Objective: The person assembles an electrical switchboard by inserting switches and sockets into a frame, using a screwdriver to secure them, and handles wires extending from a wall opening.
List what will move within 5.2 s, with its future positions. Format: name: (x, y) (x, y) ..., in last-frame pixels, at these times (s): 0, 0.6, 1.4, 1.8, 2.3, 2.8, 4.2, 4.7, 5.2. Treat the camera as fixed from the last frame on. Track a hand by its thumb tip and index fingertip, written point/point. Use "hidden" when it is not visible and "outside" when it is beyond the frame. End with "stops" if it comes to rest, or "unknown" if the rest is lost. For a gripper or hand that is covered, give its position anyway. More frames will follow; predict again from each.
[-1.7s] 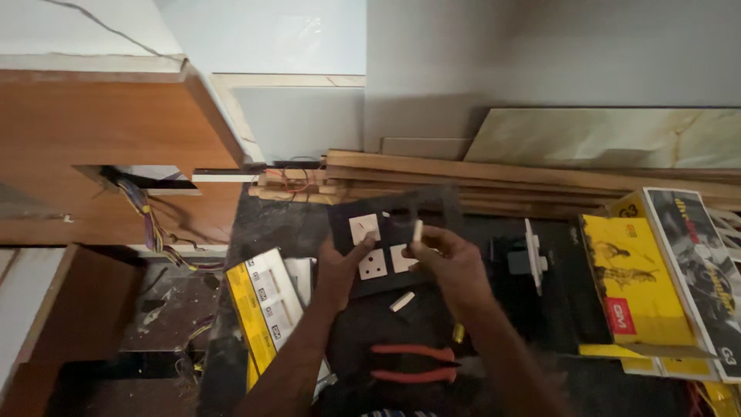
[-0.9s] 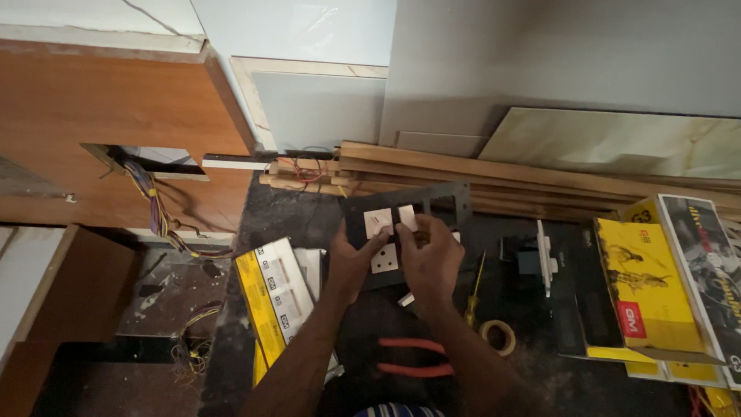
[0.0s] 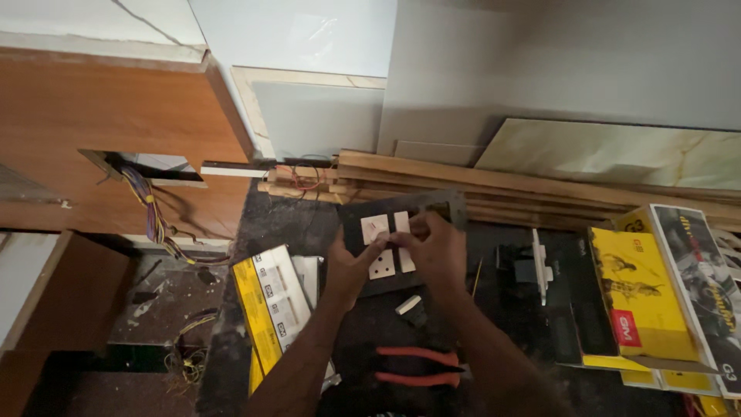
black switchboard frame: (404, 243) (410, 245) (409, 248) (414, 249) (414, 254) (417, 253) (412, 247) (370, 220) (378, 218)
white modular switch: (402, 222) (406, 228) (404, 232) (410, 233) (409, 236) (412, 237) (409, 228) (345, 208) (356, 207)
left hand: (384, 241)/(372, 225) (383, 243)/(377, 229) (387, 245)/(379, 232) (389, 247)/(382, 237) (390, 248)/(384, 238) (393, 247)/(389, 240) (384, 241)/(381, 234) (332, 224)/(358, 219) (340, 224)/(357, 217)
right hand: (395, 236)/(411, 228) (400, 246)/(405, 195) (404, 246)/(416, 195) (405, 236)/(412, 206) (409, 241)/(407, 209) (409, 237)/(415, 207) (403, 244)/(412, 190) (420, 247)/(417, 228) (412, 251)/(419, 238)

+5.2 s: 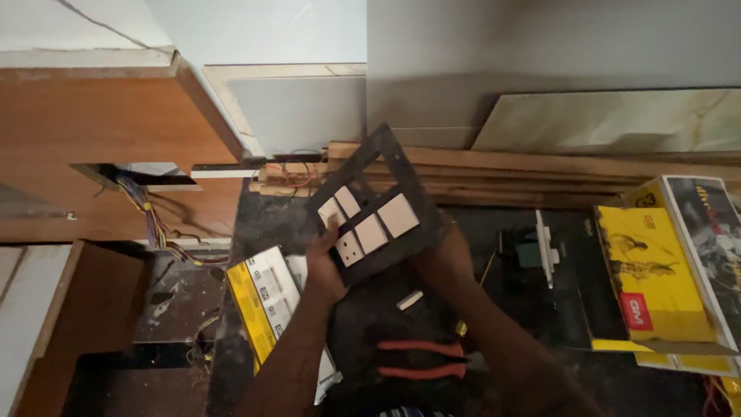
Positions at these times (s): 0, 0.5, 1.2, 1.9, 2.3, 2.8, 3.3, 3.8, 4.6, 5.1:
black switchboard frame: (370, 211) (394, 216) (411, 234) (415, 238) stops
white modular switch: (347, 202) (377, 203) (403, 216) (410, 222) stops
white modular switch: hidden hidden (477, 245) (448, 254) (446, 257) (433, 225) (421, 222) stops
left hand: (331, 220)/(350, 211) (356, 224)/(360, 218) (382, 232)/(379, 222) (389, 235)/(382, 225) (389, 235)/(383, 227) (387, 237)/(382, 226) (384, 236)/(379, 225) (385, 236)/(380, 228) stops
right hand: (410, 242)/(418, 228) (466, 255)/(467, 236) (501, 246)/(483, 225) (454, 260)/(445, 250) (451, 265)/(442, 255) (425, 234)/(438, 224) (414, 230)/(427, 221) (410, 227)/(428, 219) (418, 243)/(426, 190) (418, 240)/(428, 188)

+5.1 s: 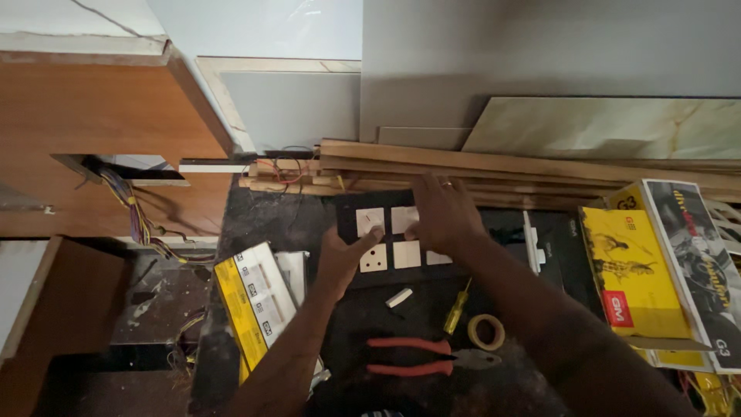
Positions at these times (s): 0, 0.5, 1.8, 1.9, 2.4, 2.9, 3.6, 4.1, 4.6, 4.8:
white modular switch: (401, 300) (401, 300) (401, 300) (401, 300) (401, 300) (401, 300) (401, 300) (451, 285) (441, 278) (440, 276)
right hand: (409, 237)/(419, 186) (413, 228)/(417, 201) (413, 226)/(419, 193) (413, 225)/(413, 191) (410, 219)/(412, 196) (413, 241)/(406, 190) (386, 319)/(400, 284) (464, 259)/(439, 269) (446, 277)/(431, 261) (439, 281)/(432, 260)

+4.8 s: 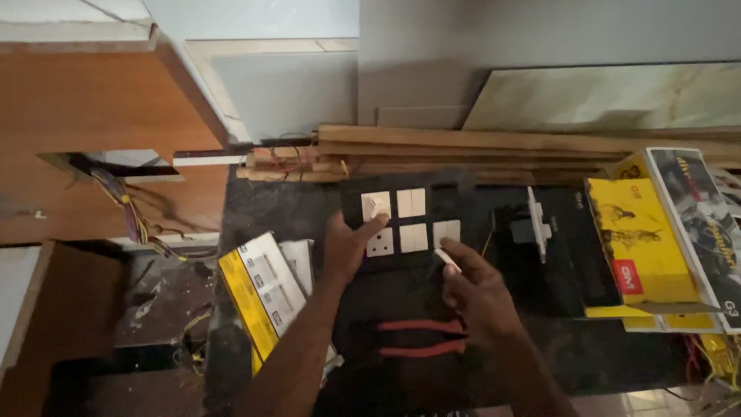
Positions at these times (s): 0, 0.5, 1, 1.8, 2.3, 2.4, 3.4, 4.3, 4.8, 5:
white modular switch: (445, 263) (425, 279) (442, 278) (472, 220) (454, 211) stops
right hand: (444, 268)/(437, 248) (438, 277)/(432, 265) (437, 290)/(441, 266) (462, 232)/(470, 222) (446, 221)/(460, 217) (446, 220)/(459, 214) (450, 208)/(481, 187) (439, 206)/(456, 190) (444, 233)/(451, 218) (446, 223)/(451, 223)

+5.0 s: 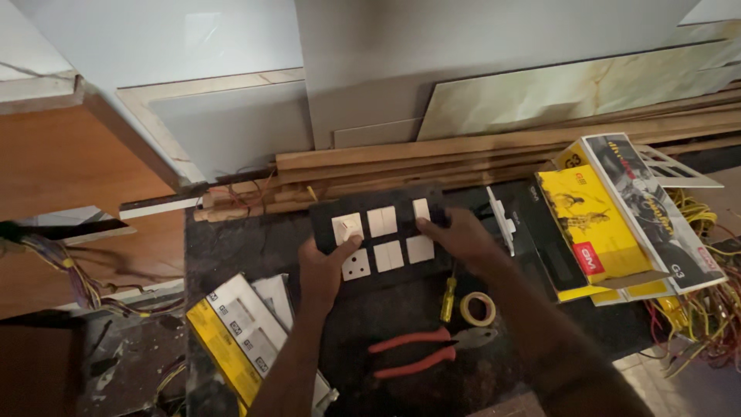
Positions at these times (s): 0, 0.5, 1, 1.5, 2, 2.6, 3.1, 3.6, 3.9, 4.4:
white modular switch: hidden hidden hidden (465, 216) (456, 217) (433, 224) (434, 234) (440, 220) (428, 217) (414, 220)
right hand: (419, 227)/(424, 226) (413, 223)/(425, 217) (414, 226)/(424, 214) (464, 226)/(471, 206) (456, 231)/(460, 198) (436, 231)/(436, 216) (425, 242)/(431, 222) (444, 225)/(439, 224) (438, 222)/(427, 214) (408, 229)/(424, 220)

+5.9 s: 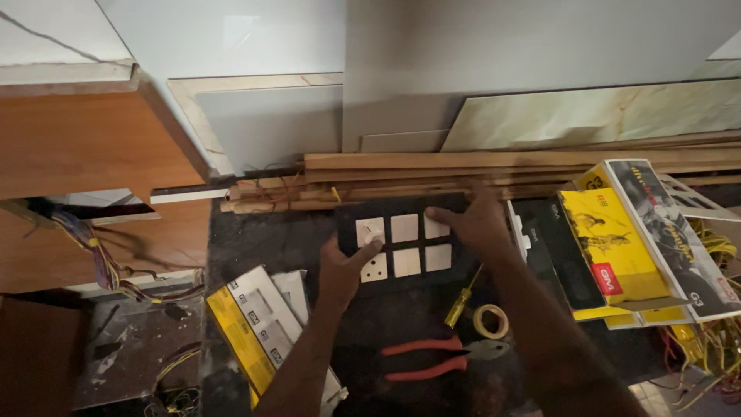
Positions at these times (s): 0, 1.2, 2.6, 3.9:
right hand: (428, 215)/(461, 187) (426, 235)/(441, 216) (426, 216)/(447, 202) (439, 218)/(446, 236)

